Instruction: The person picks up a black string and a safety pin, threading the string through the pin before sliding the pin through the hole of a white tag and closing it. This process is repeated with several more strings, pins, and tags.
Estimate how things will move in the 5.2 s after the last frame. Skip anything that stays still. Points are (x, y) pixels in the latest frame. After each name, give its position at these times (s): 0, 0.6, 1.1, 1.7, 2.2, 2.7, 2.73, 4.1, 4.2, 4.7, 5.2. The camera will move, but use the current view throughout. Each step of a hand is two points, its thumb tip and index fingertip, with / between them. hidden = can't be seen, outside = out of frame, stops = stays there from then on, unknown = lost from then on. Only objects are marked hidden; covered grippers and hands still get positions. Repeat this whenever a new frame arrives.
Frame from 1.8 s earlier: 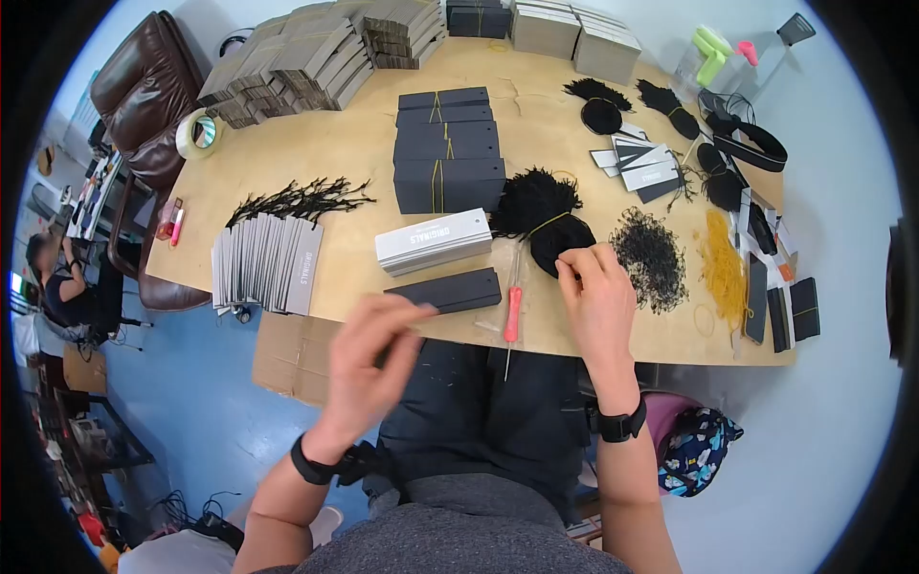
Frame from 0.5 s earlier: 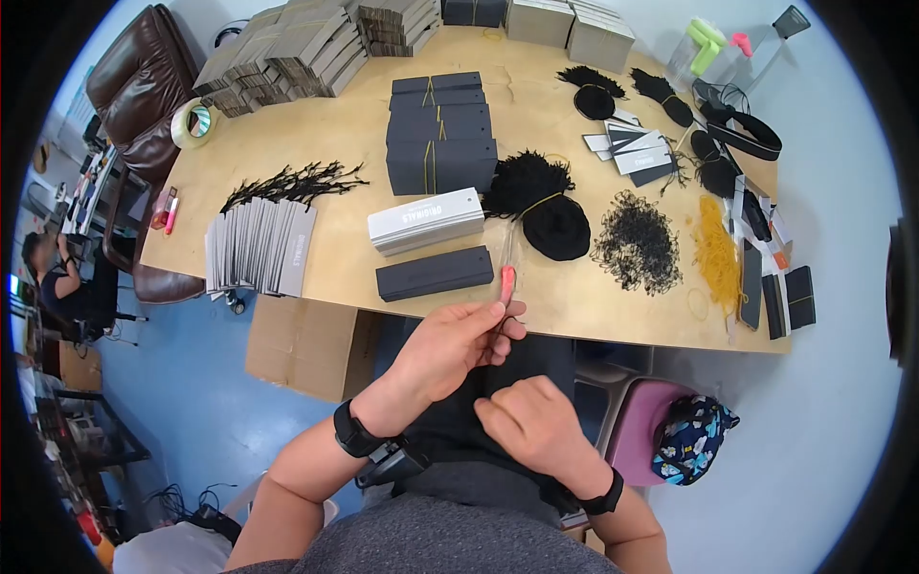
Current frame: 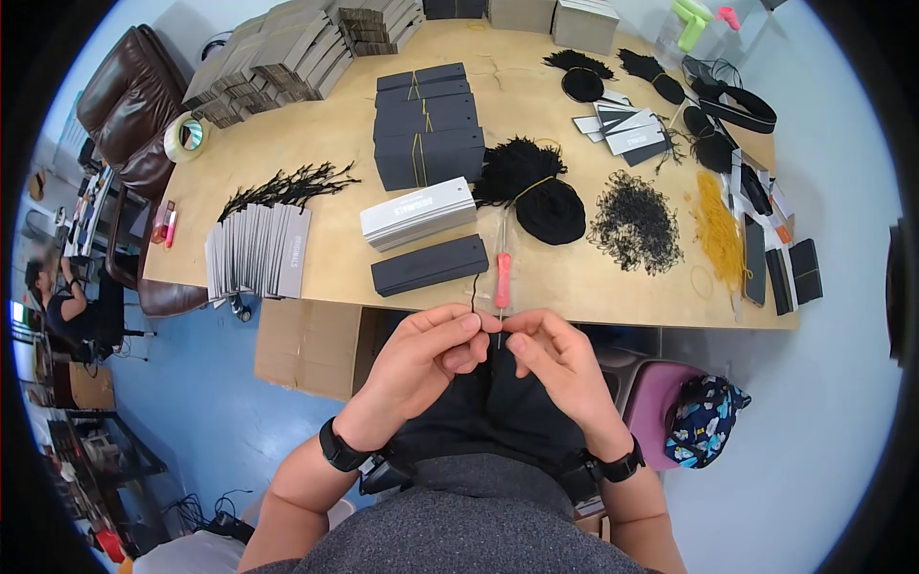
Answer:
black string: (475, 296) (482, 345) (486, 340) (501, 335) (499, 335) (501, 335) (500, 336) (494, 330) stops
small black safety pin: hidden hidden hidden hidden hidden (612, 286) (612, 286) (499, 333) (499, 333) (494, 338) (483, 345)
left hand: (468, 317)/(494, 321) (475, 350)/(483, 353) (480, 354)/(492, 345) (489, 342)/(489, 336) (490, 338)/(491, 334) (492, 340)/(493, 334) (492, 339)/(492, 334) (485, 334)/(491, 329) (485, 332)/(492, 325) (482, 336)/(490, 333) (470, 341)/(481, 340)
right hand: (509, 340)/(508, 334) (511, 346)/(512, 309) (501, 342)/(505, 336) (511, 344)/(518, 331) (644, 275)/(646, 275) (624, 290)/(630, 283) (622, 290)/(628, 284) (504, 334)/(502, 346) (507, 332)/(502, 343) (511, 343)/(511, 324) (515, 330)/(519, 322)

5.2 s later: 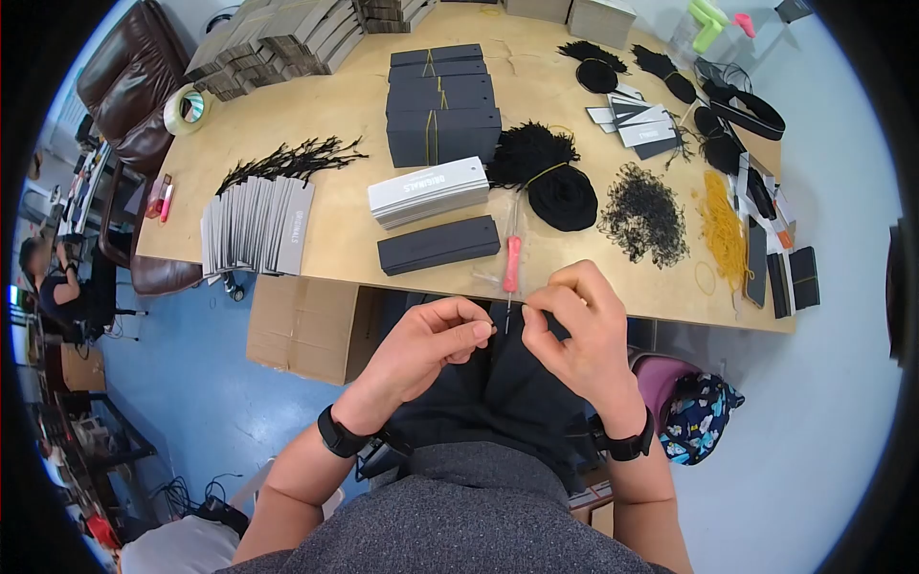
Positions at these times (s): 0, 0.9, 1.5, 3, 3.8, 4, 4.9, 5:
black string: (505, 316) (515, 311) (514, 323) (520, 321) (516, 308) (524, 310) (523, 343) (525, 342)
white printed tag: (427, 184) (427, 184) (427, 184) (427, 184) (427, 184) (427, 184) (457, 231) (459, 243)
left hand: (481, 324)/(491, 324) (502, 321)/(507, 306) (500, 321)/(507, 323) (501, 326)/(511, 315) (503, 315)/(516, 285) (450, 204)/(452, 172) (451, 247)/(449, 215) (450, 263)/(448, 226)
right hand: (528, 315)/(535, 306) (518, 331)/(530, 326) (523, 335)/(527, 317) (530, 329)/(542, 321) (513, 325)/(511, 296) (538, 319)/(539, 320) (536, 354)/(540, 348) (540, 356)/(542, 350)

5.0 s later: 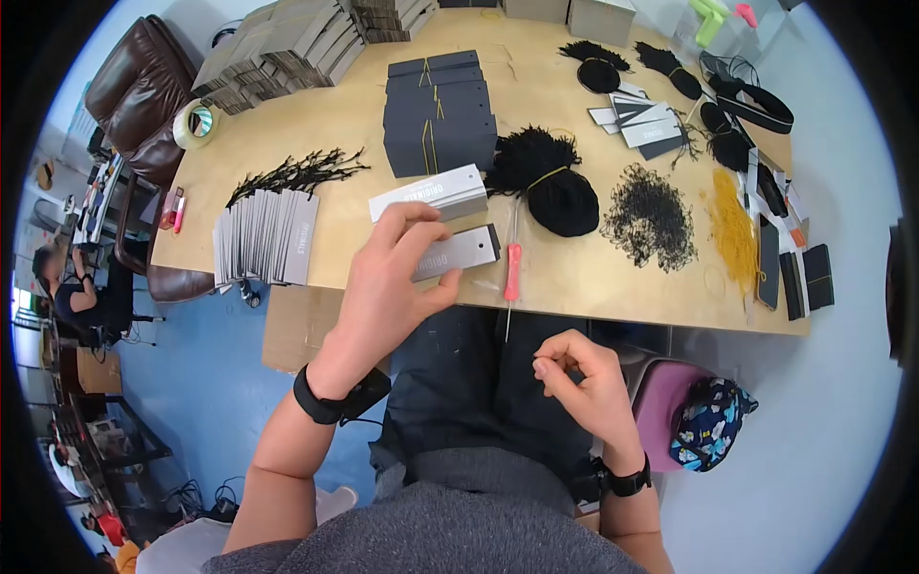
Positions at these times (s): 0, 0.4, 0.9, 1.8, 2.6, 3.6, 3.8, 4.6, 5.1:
black string: (523, 350) (530, 351) (524, 357) (503, 377) (475, 346) (540, 335) (388, 191) (332, 179) (332, 179)
white printed tag: (454, 253) (484, 340) (485, 341) (479, 369) (457, 348) (443, 368) (344, 258) (302, 244) (302, 244)
left hand: (446, 272)/(441, 236) (474, 356)/(484, 322) (477, 353)/(492, 323) (481, 378)/(496, 360) (462, 354)/(479, 332) (435, 384)/(470, 345) (341, 246)/(347, 194) (377, 276)/(390, 243) (522, 312)/(541, 296)
right hand: (538, 365)/(540, 359) (541, 363)/(544, 359) (532, 367)/(534, 363) (510, 384)/(503, 373) (506, 371)/(513, 378) (617, 312)/(597, 318) (585, 336)/(553, 309) (571, 230)/(574, 220) (565, 260)/(568, 255)

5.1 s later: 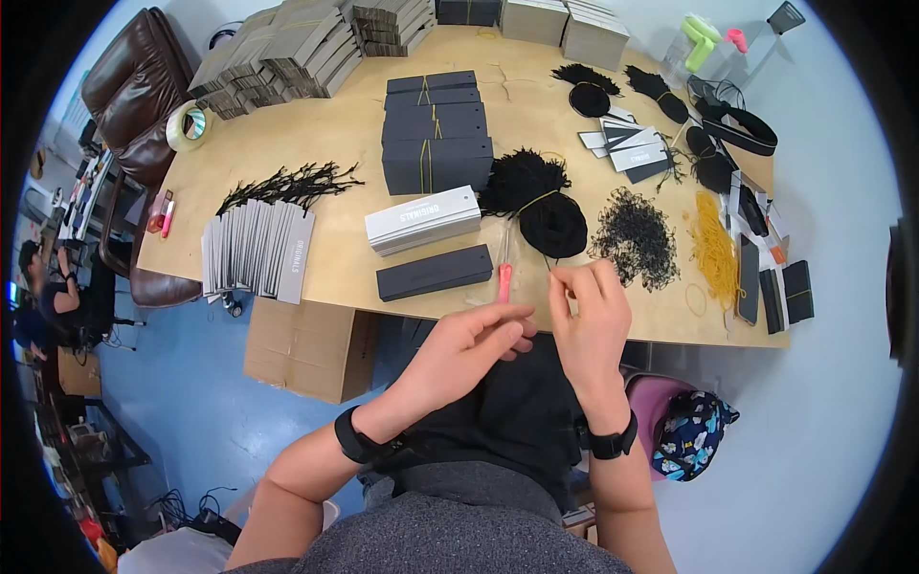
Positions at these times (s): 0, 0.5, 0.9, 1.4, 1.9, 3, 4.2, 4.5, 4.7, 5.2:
black string: (549, 265) (529, 298) (523, 326) (522, 346) (522, 360) (513, 335) (521, 335) (512, 339) (517, 350) (509, 367)
small black safety pin: hidden hidden hidden hidden hidden (563, 325) (499, 341) hidden hidden hidden
left hand: (516, 330)/(533, 315) (518, 309)/(535, 314) (505, 331)/(521, 337) (514, 352)/(530, 349) (514, 370)/(517, 374) (506, 339)/(510, 336) (489, 342)/(499, 338) (501, 347)/(506, 334) (502, 354)/(508, 342) (501, 358)/(511, 362)
right hand: (556, 280)/(560, 276) (478, 426)/(489, 423) (555, 348)/(564, 332) (534, 353)/(540, 344) (532, 364)/(537, 351) (564, 329)/(558, 340) (538, 340)/(545, 332) (511, 360)/(523, 355) (514, 365)/(526, 356) (523, 369)/(520, 351)

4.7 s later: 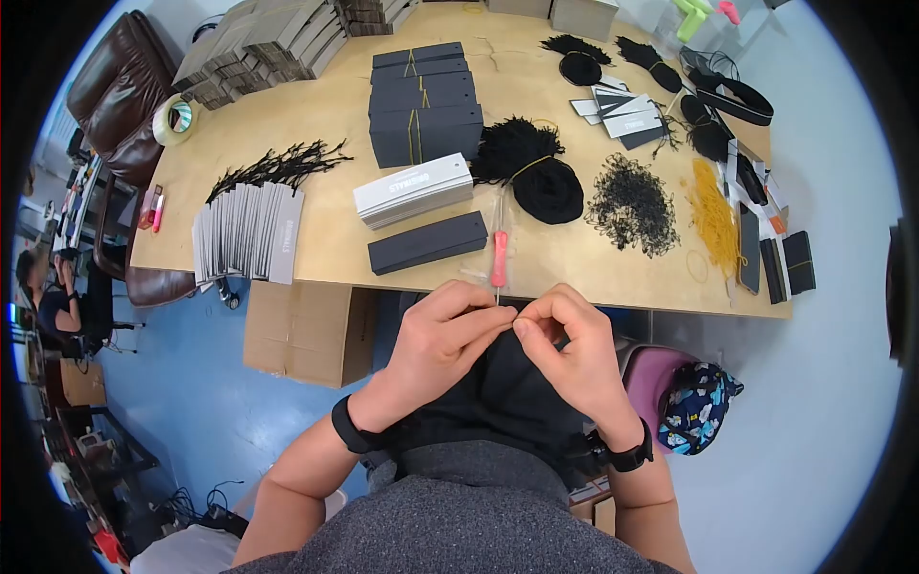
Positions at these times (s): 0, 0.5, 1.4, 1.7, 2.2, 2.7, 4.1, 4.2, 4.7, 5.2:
black string: (515, 317) (509, 334) (504, 317) (510, 318) (515, 315) (509, 306) (546, 333) (547, 334) (492, 344) (515, 324)
white printed tag: (411, 184) (411, 184) (411, 184) (411, 184) (411, 184) (411, 184) (460, 302) (468, 330) (475, 332) (481, 318)
left hand: (500, 323)/(506, 309) (499, 326)/(510, 330) (496, 319)/(499, 320) (494, 326)/(505, 317) (463, 320)/(474, 302) (492, 309)/(501, 281) (457, 320)/(455, 285) (465, 344)/(468, 310) (475, 348)/(479, 328) (487, 326)/(497, 316)
right hand: (513, 333)/(526, 323) (523, 336)/(519, 317) (516, 329)/(523, 316) (525, 322)/(533, 319) (564, 320)/(574, 313) (520, 312)/(520, 300) (569, 338)/(573, 339) (571, 340)/(574, 340) (508, 355)/(508, 354) (534, 327)/(532, 334)

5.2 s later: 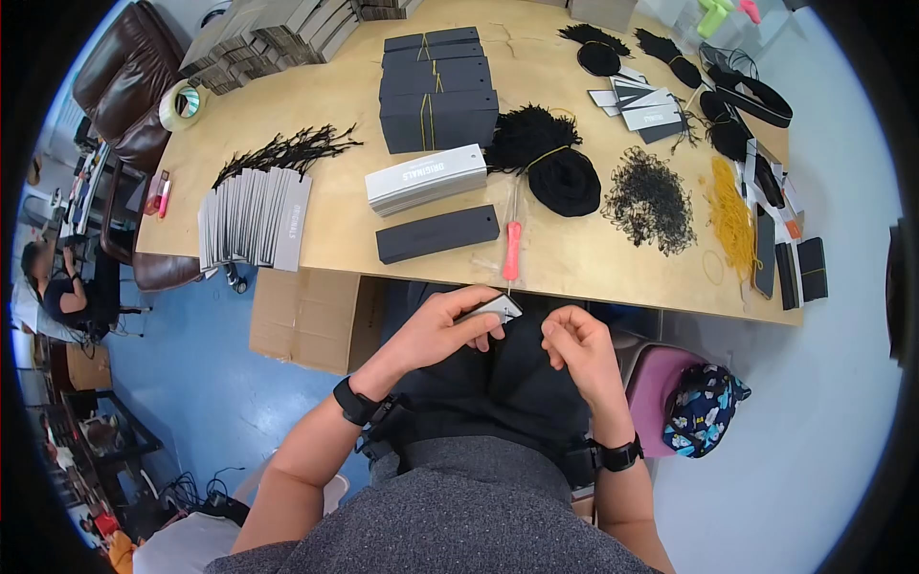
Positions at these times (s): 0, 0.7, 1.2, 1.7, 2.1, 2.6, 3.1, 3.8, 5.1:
black string: (526, 319) (500, 351) (478, 351) (501, 342) (555, 348) (304, 114) (325, 144) stops
white printed tag: (491, 311) (473, 353) (464, 350) (466, 342) (475, 373) (273, 159) (297, 220) stops
left hand: (497, 320)/(507, 310) (479, 363)/(493, 348) (474, 352)/(489, 342) (478, 345)/(493, 325) (474, 381)/(514, 351) (279, 154)/(276, 118) (288, 204)/(283, 179) (536, 312)/(553, 299) (519, 309)/(535, 324)
right hand: (545, 323)/(543, 330) (532, 332)/(518, 321) (510, 364)/(514, 372) (516, 351)/(514, 352) (625, 310)/(619, 322) (551, 336)/(530, 322) (573, 235)/(573, 220) (567, 212)/(573, 205) (561, 323)/(561, 313)

